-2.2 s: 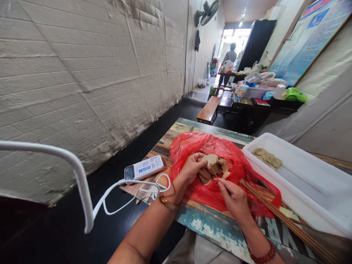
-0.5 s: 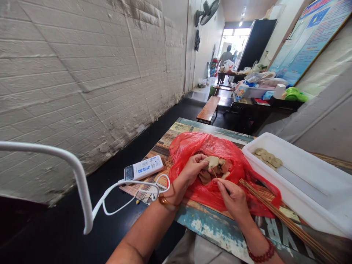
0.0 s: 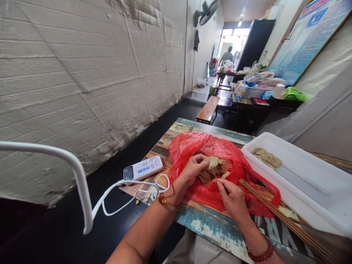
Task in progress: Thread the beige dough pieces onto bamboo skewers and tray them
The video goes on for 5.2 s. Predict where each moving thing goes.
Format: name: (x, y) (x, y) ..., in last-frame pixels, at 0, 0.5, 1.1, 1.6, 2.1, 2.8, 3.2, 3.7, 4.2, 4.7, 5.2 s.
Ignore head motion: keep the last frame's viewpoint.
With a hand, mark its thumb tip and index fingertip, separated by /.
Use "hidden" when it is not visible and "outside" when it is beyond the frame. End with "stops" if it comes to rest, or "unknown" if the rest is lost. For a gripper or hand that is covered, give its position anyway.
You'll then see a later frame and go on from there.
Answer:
thin bamboo skewer: (216, 177) (216, 178) (216, 177) (215, 178) (217, 178) (234, 174) (231, 173) (231, 174) (231, 174) (230, 176) (219, 180)
flat beige dough piece: (212, 161) (212, 162) (213, 161) (210, 160) (215, 165) (232, 163) (229, 163) (228, 164) (229, 163) (227, 165) (215, 170)
left hand: (211, 163)/(208, 163) (213, 164)/(209, 165) (213, 163)/(215, 161) (210, 160)/(211, 163) (215, 164)/(216, 168) (207, 159)/(210, 156) (207, 165)/(209, 164) (209, 163)/(212, 163) (207, 162)/(207, 165) (205, 155)/(202, 156) (207, 157)/(201, 156)
right hand: (219, 183)/(213, 182) (219, 182)/(213, 183) (218, 180)/(211, 181) (217, 183)/(212, 187) (218, 181)/(214, 186) (235, 178)/(229, 178) (233, 178)/(226, 178) (233, 179)/(226, 179) (234, 178)/(226, 177) (231, 180)/(224, 180) (221, 184)/(216, 187)

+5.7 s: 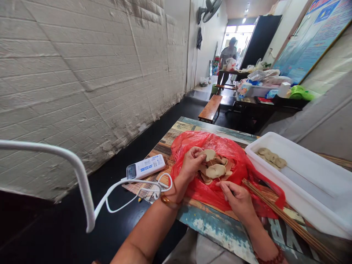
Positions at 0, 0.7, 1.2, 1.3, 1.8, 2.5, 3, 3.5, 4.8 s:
flat beige dough piece: (208, 155) (209, 155) (211, 156) (212, 156) (209, 157) (210, 158) (212, 159) stops
left hand: (208, 155)/(202, 153) (207, 158)/(204, 154) (209, 160)/(208, 156) (209, 161)/(208, 156) (211, 160)/(208, 152) (210, 158)/(208, 153) (211, 159)/(209, 154) (212, 160)/(210, 156) (214, 161)/(211, 158)

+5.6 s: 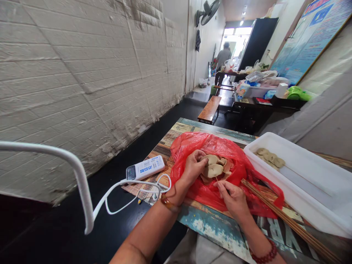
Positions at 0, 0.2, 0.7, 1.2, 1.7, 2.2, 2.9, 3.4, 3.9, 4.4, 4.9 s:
thin bamboo skewer: (217, 180) (217, 180) (218, 179) (219, 178) (217, 180) (216, 180) (220, 179) (224, 177) (235, 175) (234, 175) (229, 179)
flat beige dough piece: (215, 170) (215, 170) (214, 169) (215, 168) (211, 166) (214, 168) (218, 171) (221, 169) (232, 165) (231, 166) (225, 170)
flat beige dough piece: (211, 160) (211, 160) (212, 161) (211, 160) (208, 158) (211, 159) (215, 162) (218, 160) (230, 157) (228, 157) (222, 161)
left hand: (209, 160)/(207, 158) (210, 160)/(206, 159) (210, 159)/(207, 158) (214, 162)/(216, 161) (209, 156)/(213, 156) (212, 158)/(216, 159) (216, 162)/(218, 161) (207, 154)/(210, 154) (210, 164)/(214, 161) (210, 165)/(212, 165) (207, 154)/(205, 151)
right hand: (219, 183)/(214, 188) (219, 183)/(214, 188) (219, 182)/(214, 187) (220, 181)/(214, 185) (218, 182)/(213, 185) (217, 183)/(214, 188) (220, 181)/(216, 186) (226, 180)/(221, 182) (236, 177)/(230, 179) (235, 177)/(228, 178) (229, 181)/(224, 185)

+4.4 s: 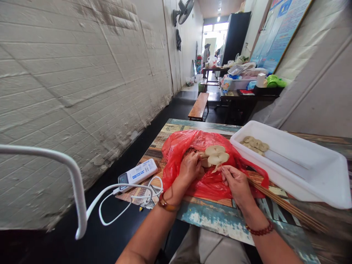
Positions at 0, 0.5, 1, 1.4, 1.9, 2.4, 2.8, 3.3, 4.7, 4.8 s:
thin bamboo skewer: (222, 166) (217, 171) (210, 176) stops
flat beige dough piece: (218, 158) (213, 163) (206, 169) stops
flat beige dough piece: (215, 150) (210, 155) (201, 162) stops
left hand: (200, 161)/(202, 161) (195, 151)/(193, 149) (192, 151)/(187, 149) (191, 151)/(187, 149) (194, 153)/(190, 151) (194, 154)/(192, 152) (195, 154)/(193, 153) (196, 154)/(193, 151) stops
right hand: (222, 168)/(218, 170) (218, 173)/(215, 177) (211, 177)/(208, 182) stops

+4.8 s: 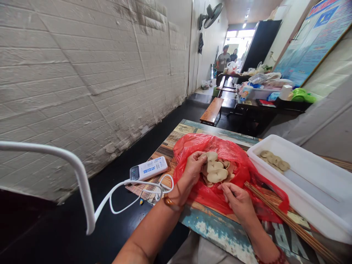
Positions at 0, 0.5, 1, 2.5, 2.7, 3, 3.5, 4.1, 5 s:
flat beige dough piece: (217, 175) (217, 175) (217, 175) (217, 174) (218, 173) (223, 171) (218, 165) (220, 165) (216, 172)
flat beige dough piece: (215, 166) (214, 167) (215, 166) (215, 166) (215, 164) (219, 162) (214, 158) (216, 157) (211, 158)
flat beige dough piece: (210, 157) (209, 157) (210, 158) (211, 158) (212, 157) (216, 154) (212, 150) (214, 148) (208, 151)
left hand: (208, 157)/(206, 156) (210, 157)/(209, 156) (209, 158)/(208, 157) (210, 156)/(209, 156) (207, 152)/(212, 155) (222, 168)/(226, 164) (220, 165)/(220, 163) (223, 167)/(225, 168) (212, 156)/(215, 156)

